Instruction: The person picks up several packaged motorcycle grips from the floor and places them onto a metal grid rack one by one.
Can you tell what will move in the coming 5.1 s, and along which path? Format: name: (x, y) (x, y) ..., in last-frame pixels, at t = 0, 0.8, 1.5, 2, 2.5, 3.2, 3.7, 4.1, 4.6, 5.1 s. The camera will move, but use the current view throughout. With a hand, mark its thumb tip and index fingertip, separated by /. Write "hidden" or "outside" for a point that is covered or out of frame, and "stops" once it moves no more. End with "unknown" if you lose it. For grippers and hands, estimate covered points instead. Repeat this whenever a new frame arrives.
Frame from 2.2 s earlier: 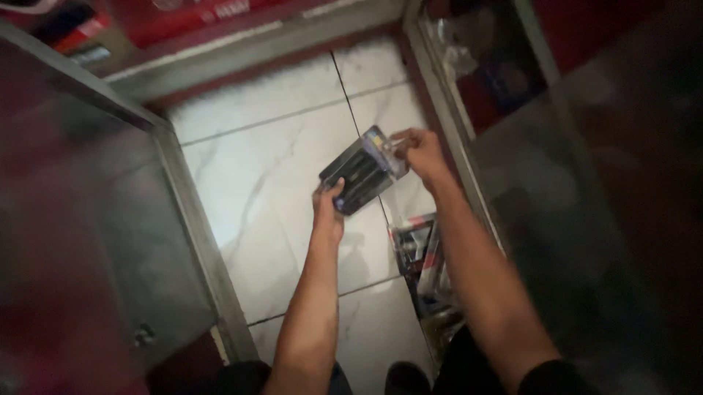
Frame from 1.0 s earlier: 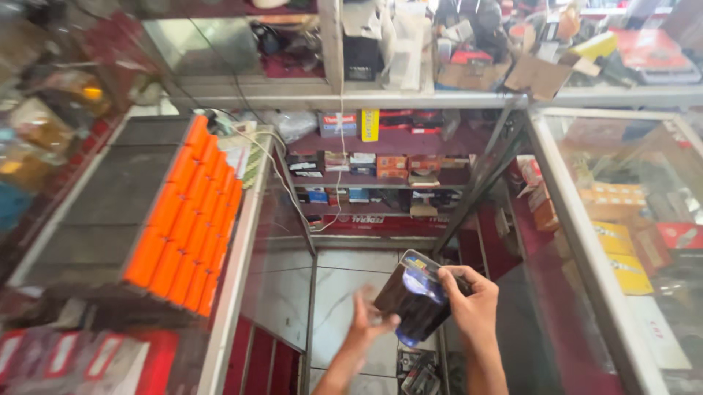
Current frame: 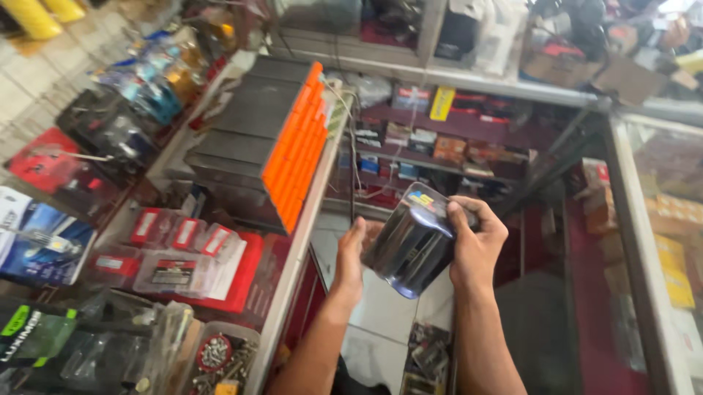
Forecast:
black and blue grip package: (414, 241) (342, 175) (292, 124) (242, 131) (208, 123) (107, 42) outside outside outside outside
left hand: (363, 221)/(387, 229) (262, 200)/(276, 192) (263, 189)/(265, 183) (258, 199)/(261, 207) (243, 195)/(241, 193) outside outside outside outside outside
right hand: (448, 206)/(448, 203) (391, 132)/(386, 124) (318, 57)/(312, 51) (243, 45)/(241, 40) (188, 32)/(184, 25) outside outside outside outside outside

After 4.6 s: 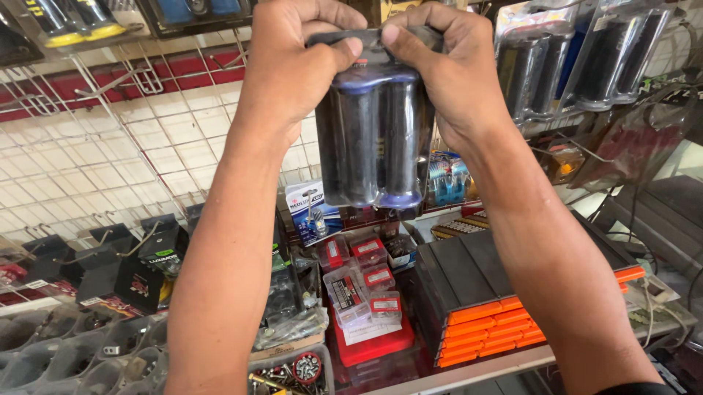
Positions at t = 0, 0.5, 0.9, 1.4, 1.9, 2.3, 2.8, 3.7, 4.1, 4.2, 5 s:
black and blue grip package: (375, 123) (375, 126) (356, 117) (349, 96) (350, 89) (349, 91) (351, 87) (359, 83) (359, 83) (359, 86) (363, 90)
left hand: (357, 46)/(358, 25) (366, 45)/(362, 32) (346, 48)/(341, 41) (340, 36)/(327, 27) (337, 33)/(313, 31) (340, 13)/(304, 25) (341, 24)/(313, 33) (364, 77)/(340, 54) (367, 76)/(340, 51) (365, 80)/(341, 54) (358, 111)/(332, 63)
right hand: (387, 33)/(386, 33) (389, 42)/(386, 42) (383, 55)/(379, 55) (377, 44)/(371, 44) (370, 39)/(365, 38) (379, 44)/(376, 50) (393, 61)/(392, 44) (368, 105)/(386, 61) (382, 91)/(399, 64) (373, 107)/(392, 79) (378, 133)/(392, 109)

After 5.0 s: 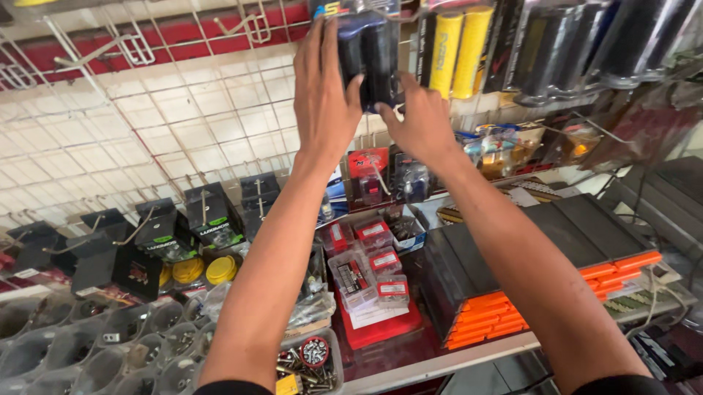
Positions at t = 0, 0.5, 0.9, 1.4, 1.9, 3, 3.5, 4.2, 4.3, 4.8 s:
left hand: (359, 81)/(329, 20) (386, 124)/(366, 64) (539, 276)/(555, 226) outside outside outside outside outside outside outside
right hand: (380, 107)/(396, 78) (412, 165)/(420, 134) (537, 288)/(555, 251) outside outside outside outside outside outside outside

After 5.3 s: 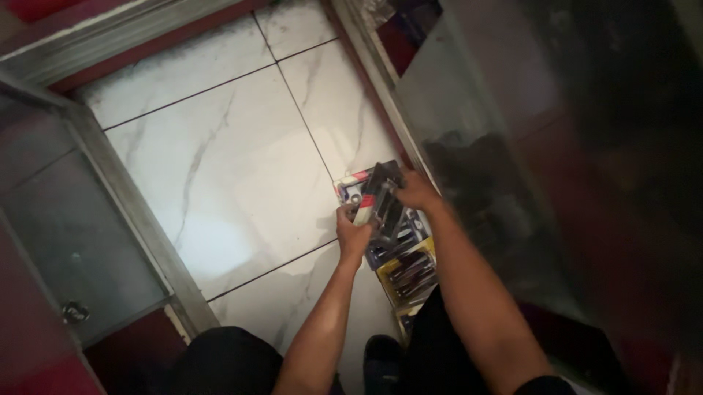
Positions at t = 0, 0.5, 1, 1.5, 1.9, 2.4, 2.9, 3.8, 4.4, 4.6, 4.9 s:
TDX grip package with red stripe: (381, 201) (381, 203) (378, 207) (427, 276) outside outside hidden hidden hidden hidden hidden
left hand: (376, 219)/(354, 206) (355, 216)/(353, 198) (345, 226)/(352, 209) outside/(441, 360) unknown
right hand: (389, 190)/(394, 170) (405, 182)/(404, 164) (432, 195)/(423, 169) outside unknown

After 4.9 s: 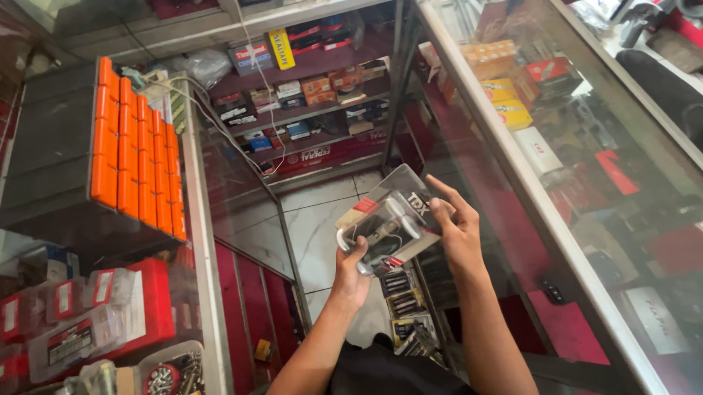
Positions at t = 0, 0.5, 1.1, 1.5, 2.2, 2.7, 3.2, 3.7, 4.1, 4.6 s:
TDX grip package with red stripe: (391, 222) (365, 206) (320, 176) (286, 171) (217, 146) (132, 150) outside outside outside hidden
left hand: (363, 237)/(368, 221) (338, 222)/(343, 209) (300, 195)/(304, 185) (267, 187)/(271, 174) (203, 194)/(202, 181) (133, 212)/(130, 225) (38, 274)/outside outside outside unknown
right hand: (429, 201)/(427, 178) (399, 185)/(395, 166) (334, 165)/(369, 132) (311, 142)/(308, 145) (233, 95)/(229, 90) (138, 94)/(135, 90) outside outside outside unknown

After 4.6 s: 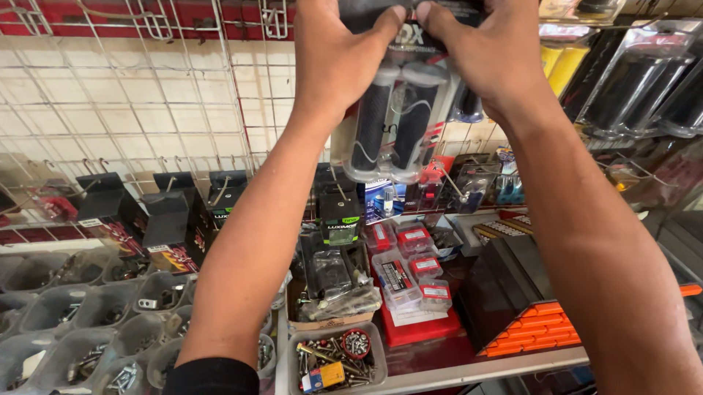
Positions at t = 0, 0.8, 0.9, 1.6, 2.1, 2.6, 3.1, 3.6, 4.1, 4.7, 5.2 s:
TDX grip package with red stripe: (398, 88) (395, 86) (398, 87) (403, 77) (395, 76) (396, 75) (383, 77) (383, 77) hidden hidden hidden
left hand: (399, 10)/outside (391, 27)/(373, 16) (389, 24)/(370, 15) (400, 79)/(397, 29) (395, 94)/(391, 29) (399, 91)/(387, 31) (442, 163)/(463, 99) (639, 317)/(690, 266) outside outside outside
right hand: (424, 13)/(430, 1) (416, 29)/(424, 18) (418, 28)/(434, 9) (424, 38)/(433, 15) (412, 67)/(409, 30) (405, 92)/(405, 39) (467, 167)/(472, 116) (662, 323)/(688, 289) outside outside outside

